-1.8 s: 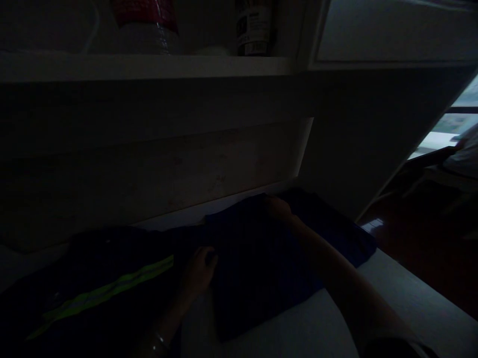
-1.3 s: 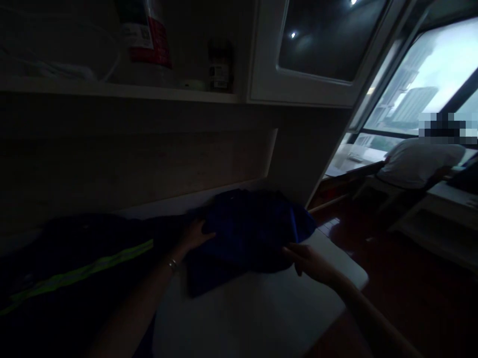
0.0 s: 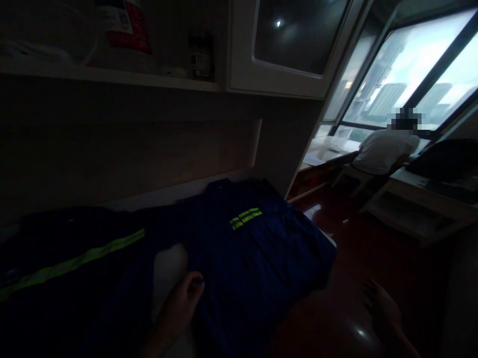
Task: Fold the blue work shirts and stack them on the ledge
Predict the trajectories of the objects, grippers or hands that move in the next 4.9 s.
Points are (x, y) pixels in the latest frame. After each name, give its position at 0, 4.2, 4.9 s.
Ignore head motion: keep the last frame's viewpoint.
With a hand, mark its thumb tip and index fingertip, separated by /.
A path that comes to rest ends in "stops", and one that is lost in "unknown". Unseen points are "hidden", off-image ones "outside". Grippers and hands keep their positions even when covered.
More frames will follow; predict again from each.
navy work shirt with wide reflective stripe: (258, 259) (77, 291) (99, 237)
right hand: (371, 276)/(362, 272) (201, 226)/(200, 213) (200, 206)/(200, 197)

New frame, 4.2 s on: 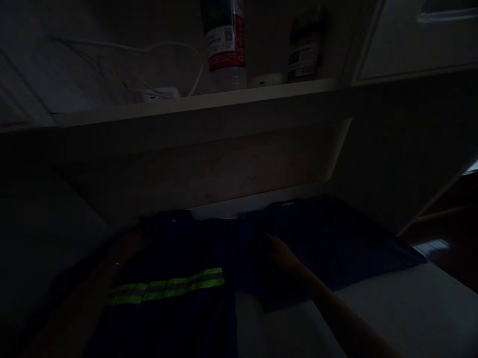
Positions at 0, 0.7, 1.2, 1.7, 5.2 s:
navy work shirt with wide reflective stripe: (168, 303) (185, 255) (185, 255) (185, 255) hidden
navy work shirt with thin stripe and chest logos: (329, 247) (329, 247) (316, 244) (332, 255) outside
right hand: (267, 250)/(263, 232) (264, 224)/(264, 212) (289, 213)/(284, 205) (347, 249)/(333, 247) (230, 280)/(232, 286)

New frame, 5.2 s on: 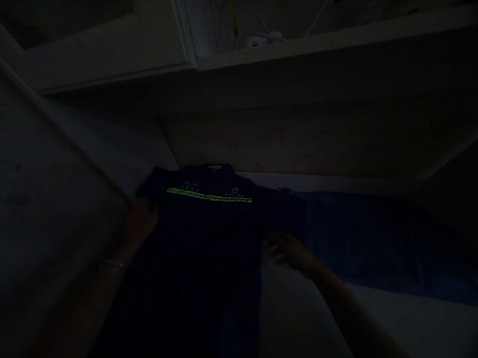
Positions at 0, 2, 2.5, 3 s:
navy work shirt with thin stripe and chest logos: (198, 259) (230, 213) stops
right hand: (271, 234)/(269, 240) (344, 214)/(342, 207) unknown

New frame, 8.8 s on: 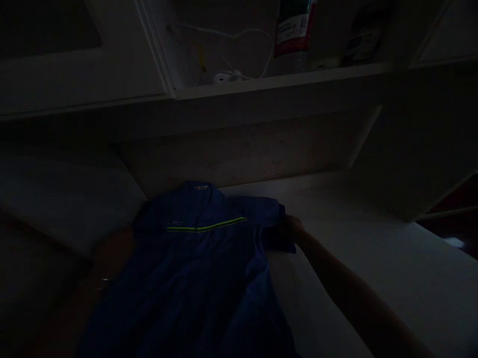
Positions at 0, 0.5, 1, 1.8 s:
lighter blue short-sleeved work shirt: (198, 283) (195, 298) (187, 303) (191, 308)
left hand: (143, 237)/(137, 237) (183, 240)/(183, 234) (131, 233)/(138, 230) (188, 279)/(190, 282)

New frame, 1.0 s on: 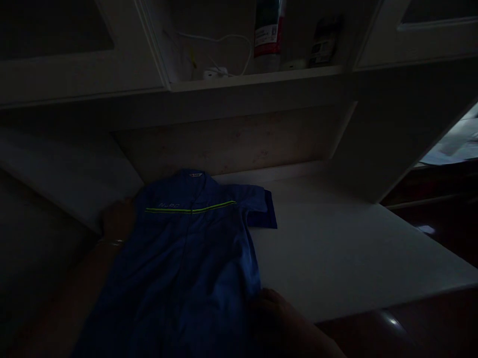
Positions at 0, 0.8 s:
left hand: (133, 210)/(139, 209) (184, 250)/(186, 253)
right hand: (262, 345)/(250, 319) (291, 244)/(290, 245)

